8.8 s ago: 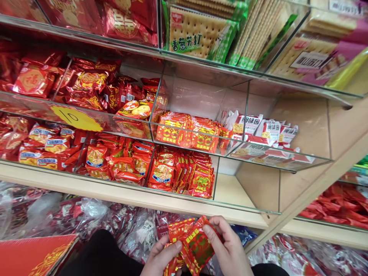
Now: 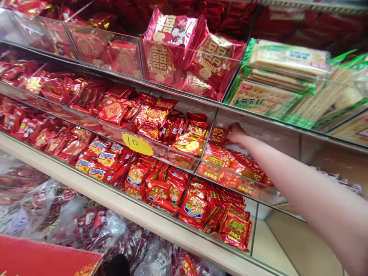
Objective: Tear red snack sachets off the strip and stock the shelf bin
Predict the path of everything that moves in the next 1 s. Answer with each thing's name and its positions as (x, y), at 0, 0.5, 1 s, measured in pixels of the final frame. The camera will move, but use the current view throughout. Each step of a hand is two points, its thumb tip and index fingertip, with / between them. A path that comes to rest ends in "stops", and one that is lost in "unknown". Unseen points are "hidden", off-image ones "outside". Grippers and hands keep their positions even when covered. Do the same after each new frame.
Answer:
right hand: (222, 131)/(225, 129) (214, 142)/(222, 138) (223, 134)/(234, 134)

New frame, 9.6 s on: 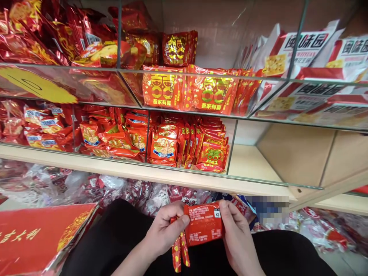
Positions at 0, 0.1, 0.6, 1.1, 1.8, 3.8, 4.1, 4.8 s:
bunch of red and gold snack sachets: (180, 247) (182, 247) (184, 256) (181, 254) (178, 246) hidden hidden (183, 252)
red and gold snack sachet: (204, 223) (205, 223) (205, 231) (206, 231) (198, 210) (169, 55) (173, 53) (173, 53)
left hand: (188, 216)/(180, 230) (188, 215)/(180, 229) (190, 220)/(181, 236) (191, 219)/(182, 233) (185, 208)/(191, 215) unknown
right hand: (221, 203)/(217, 213) (221, 204)/(218, 213) (213, 213)/(214, 203) (217, 216)/(216, 208) (214, 235)/(213, 230) (170, 52)/(177, 32) (162, 30)/(169, 26) (213, 215)/(212, 206)

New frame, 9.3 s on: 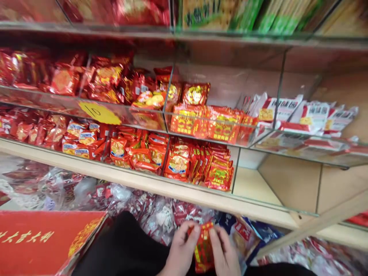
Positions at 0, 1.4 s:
left hand: (199, 227)/(199, 234) (195, 219)/(194, 228)

